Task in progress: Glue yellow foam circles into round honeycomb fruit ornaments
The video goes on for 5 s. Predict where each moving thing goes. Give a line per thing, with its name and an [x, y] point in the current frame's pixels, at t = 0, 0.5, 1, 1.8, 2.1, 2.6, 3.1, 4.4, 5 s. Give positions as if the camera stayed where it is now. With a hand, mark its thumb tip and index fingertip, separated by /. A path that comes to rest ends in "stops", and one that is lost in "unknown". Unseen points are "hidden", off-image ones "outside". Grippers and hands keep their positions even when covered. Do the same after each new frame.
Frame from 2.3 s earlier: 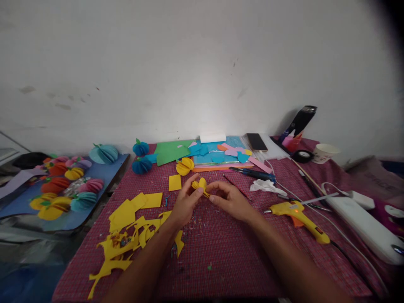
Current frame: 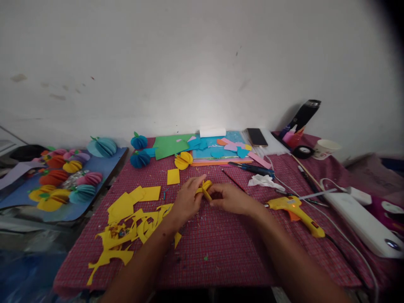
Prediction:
left hand: [200, 192]/[207, 176] [198, 192]/[207, 175] [199, 190]/[206, 176] [208, 199]/[208, 177] [201, 193]/[208, 177] [206, 197]/[207, 176] [206, 197]/[207, 178] [203, 193]/[202, 190] [203, 193]/[206, 182]
right hand: [212, 204]/[206, 201] [214, 201]/[209, 201] [210, 198]/[208, 200] [209, 196]/[208, 197] [209, 194]/[209, 196] [212, 196]/[212, 187] [213, 194]/[216, 191] [215, 191]/[218, 193] [212, 192]/[209, 188]

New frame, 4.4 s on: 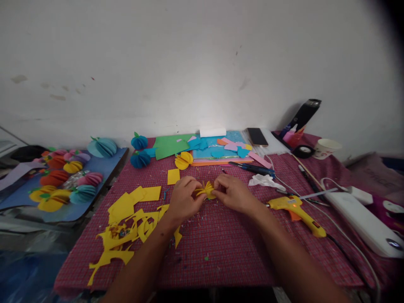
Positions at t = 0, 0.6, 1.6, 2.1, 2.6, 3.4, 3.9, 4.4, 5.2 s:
left hand: [204, 193]/[202, 190] [204, 193]/[206, 182] [201, 186]/[198, 180] [198, 181]/[201, 190] [201, 193]/[201, 184] [205, 194]/[203, 185] [204, 192]/[203, 189] [203, 191]/[203, 192] [204, 192]/[208, 194]
right hand: [216, 191]/[218, 193] [212, 192]/[209, 188] [218, 182]/[212, 173] [211, 190]/[207, 194] [217, 196]/[210, 195] [221, 182]/[219, 187] [217, 190]/[215, 192] [216, 191]/[215, 194] [219, 193]/[213, 185]

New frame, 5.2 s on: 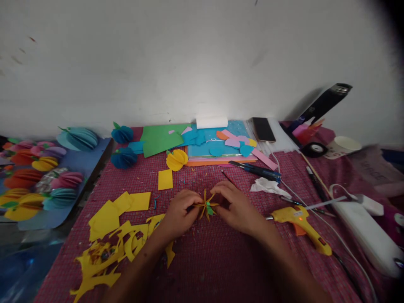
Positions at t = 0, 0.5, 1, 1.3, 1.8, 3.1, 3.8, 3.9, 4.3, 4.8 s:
yellow foam honeycomb fruit with green leaf: [207, 205] [206, 209] [206, 208] [206, 208] [205, 208] [205, 210] [202, 212] stops
left hand: [200, 205]/[205, 208] [201, 208]/[204, 211] [196, 209]/[203, 197] [196, 211]/[203, 195] [190, 212]/[191, 213] [198, 214]/[198, 212] [192, 209]/[193, 215] [192, 208]/[196, 210] [190, 205]/[186, 207] [186, 218]/[197, 219]
right hand: [217, 206]/[210, 198] [212, 206]/[208, 209] [214, 208]/[208, 206] [217, 208]/[210, 196] [219, 207]/[219, 210] [211, 212]/[205, 215] [210, 211]/[206, 215] [212, 209]/[211, 211] [218, 210]/[212, 216] [212, 223]/[206, 216]

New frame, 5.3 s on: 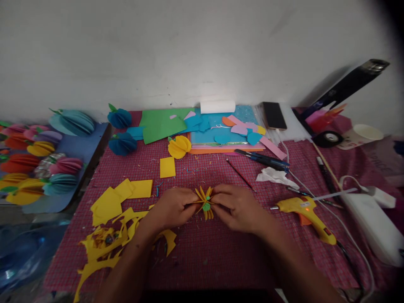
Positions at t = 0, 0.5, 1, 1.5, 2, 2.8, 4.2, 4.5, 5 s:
yellow foam honeycomb fruit with green leaf: [205, 202] [206, 203] [204, 201] [204, 200] [205, 201] [209, 196] stops
left hand: [198, 204]/[196, 211] [198, 202]/[198, 208] [196, 199]/[199, 206] [197, 198]/[201, 205] [197, 199]/[198, 207] [197, 202]/[197, 202] [198, 200]/[194, 205] [198, 201]/[187, 208] [211, 217]/[196, 212]
right hand: [214, 206]/[212, 210] [212, 204]/[209, 207] [213, 202]/[210, 203] [213, 214]/[210, 206] [213, 204]/[210, 205] [218, 204]/[212, 200] [216, 199]/[213, 199] [217, 209]/[215, 207] [221, 208]/[218, 210]

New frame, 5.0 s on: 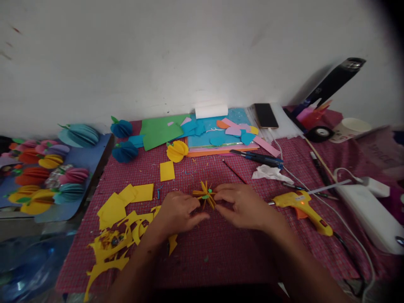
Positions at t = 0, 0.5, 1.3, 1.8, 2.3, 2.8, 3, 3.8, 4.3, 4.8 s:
yellow foam honeycomb fruit with green leaf: [206, 195] [206, 195] [204, 193] [205, 191] [203, 189] [205, 188] [206, 187] [207, 186] [206, 185] [206, 188]
left hand: [209, 215]/[195, 211] [201, 203]/[191, 207] [212, 211]/[193, 210] [198, 198]/[193, 201] [198, 207]/[201, 200] [202, 207]/[200, 199] [200, 204]/[201, 198] [200, 202]/[201, 196] [198, 197]/[196, 204] [196, 197]/[196, 203]
right hand: [217, 206]/[215, 208] [216, 202]/[218, 209] [214, 209]/[213, 208] [213, 206]/[213, 205] [217, 200]/[211, 203] [212, 204]/[211, 204] [204, 205]/[210, 202] [210, 201]/[211, 202] [212, 199]/[213, 200] [220, 191]/[217, 194]

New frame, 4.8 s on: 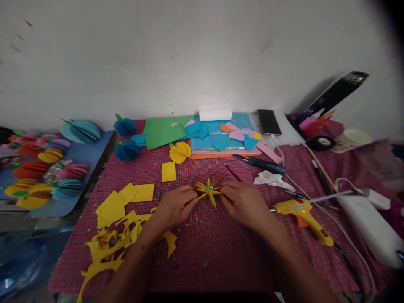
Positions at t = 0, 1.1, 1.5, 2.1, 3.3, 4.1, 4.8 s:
right hand: [222, 195]/[219, 197] [216, 201]/[213, 203] [219, 205]/[218, 205] [223, 191]/[212, 190] [217, 195]/[212, 192] [214, 198]/[210, 202] [217, 195]/[209, 195]

